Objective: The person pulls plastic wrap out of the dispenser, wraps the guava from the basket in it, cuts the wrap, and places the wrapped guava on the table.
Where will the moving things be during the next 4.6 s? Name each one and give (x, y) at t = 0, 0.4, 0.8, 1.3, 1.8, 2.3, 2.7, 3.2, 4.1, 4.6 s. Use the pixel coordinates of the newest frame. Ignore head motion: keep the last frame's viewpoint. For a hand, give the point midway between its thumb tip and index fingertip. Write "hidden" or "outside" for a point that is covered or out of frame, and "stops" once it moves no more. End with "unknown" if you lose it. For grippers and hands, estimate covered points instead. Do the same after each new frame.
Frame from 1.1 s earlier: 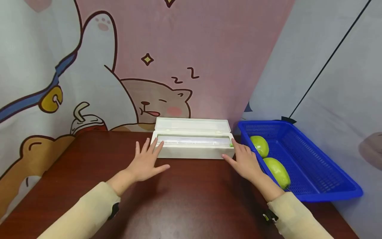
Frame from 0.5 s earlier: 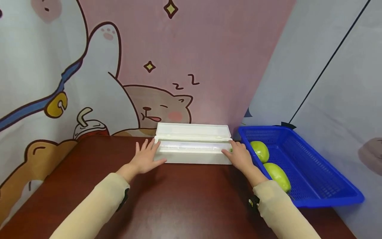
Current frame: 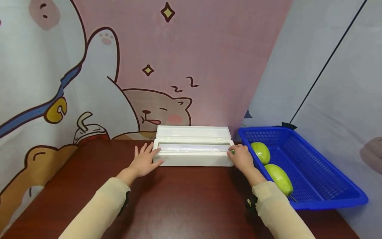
clear plastic wrap sheet: (194, 149) (194, 149) (194, 149) (195, 148) (195, 145) (195, 144) (195, 145) (195, 143) (195, 136) (195, 135)
left hand: (165, 155) (163, 153) (163, 151) (165, 145) (166, 140) (167, 141) (166, 140) (164, 135) (161, 126) (159, 122)
right hand: (233, 152) (234, 152) (236, 149) (236, 144) (230, 138) (229, 140) (231, 140) (234, 135) (238, 127) (241, 123)

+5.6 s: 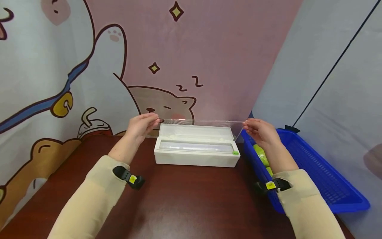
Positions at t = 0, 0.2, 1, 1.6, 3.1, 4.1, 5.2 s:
clear plastic wrap sheet: (199, 132) (199, 131) (200, 127) (200, 132) (200, 132) (199, 175) (198, 188)
left hand: (161, 115) (160, 114) (157, 107) (165, 125) (168, 121) (169, 183) (176, 198)
right hand: (252, 120) (253, 118) (261, 113) (253, 123) (263, 125) (258, 189) (238, 223)

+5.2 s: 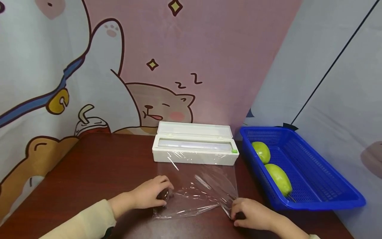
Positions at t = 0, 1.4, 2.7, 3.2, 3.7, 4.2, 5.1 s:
green guava: (278, 179) (278, 179) (278, 179) (278, 178) (284, 170) (285, 162) (262, 154)
left hand: (174, 197) (170, 208) unknown
right hand: (236, 222) (242, 217) (285, 177) (284, 180) (291, 167) (293, 158) (269, 150)

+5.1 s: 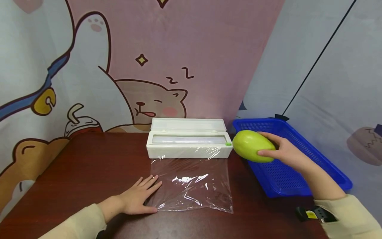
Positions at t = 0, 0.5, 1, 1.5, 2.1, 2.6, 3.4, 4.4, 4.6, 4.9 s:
green guava: (254, 146) (223, 158) (203, 173) (190, 179) stops
right hand: (262, 142) (230, 155) (209, 171) (196, 177) (193, 178) (193, 178) (215, 180) (227, 207) (227, 204) (228, 202)

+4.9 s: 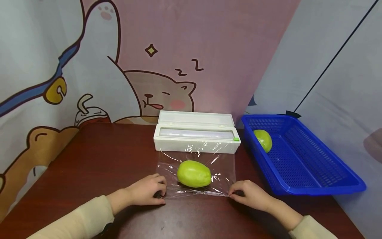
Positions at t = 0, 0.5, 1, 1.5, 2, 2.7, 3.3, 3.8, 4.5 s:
clear plastic wrap sheet: (196, 174) (196, 173) (197, 171) (197, 167) (198, 167) (199, 167) (197, 167) (197, 165) (195, 163)
green guava: (194, 174) (194, 174) (194, 174) (194, 174) (195, 173) (195, 171) (195, 171) (194, 168) (193, 164)
left hand: (167, 200) (167, 197) (167, 190) (168, 183) (194, 177) (197, 170) (196, 170) (196, 166) (196, 160)
right hand: (234, 198) (234, 197) (235, 190) (234, 184) (234, 183) (226, 184) (229, 170) (206, 198) (208, 175)

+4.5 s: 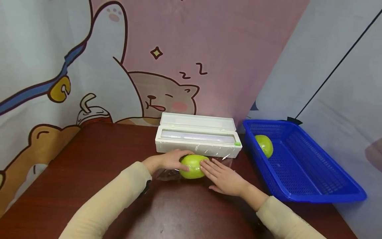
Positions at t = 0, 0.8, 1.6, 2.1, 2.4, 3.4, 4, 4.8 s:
clear plastic wrap sheet: (196, 166) (196, 164) (193, 163) (193, 161) (194, 160) (194, 157) stops
green guava: (195, 167) (195, 165) (193, 163) (193, 162) (194, 162) (194, 159) (196, 158) (196, 155)
left hand: (197, 163) (196, 160) (194, 158) (186, 169) (188, 166) (191, 160) (193, 157) (194, 155)
right hand: (209, 179) (206, 181) (206, 163) (207, 164) (207, 164) (205, 159) (208, 156) (208, 156)

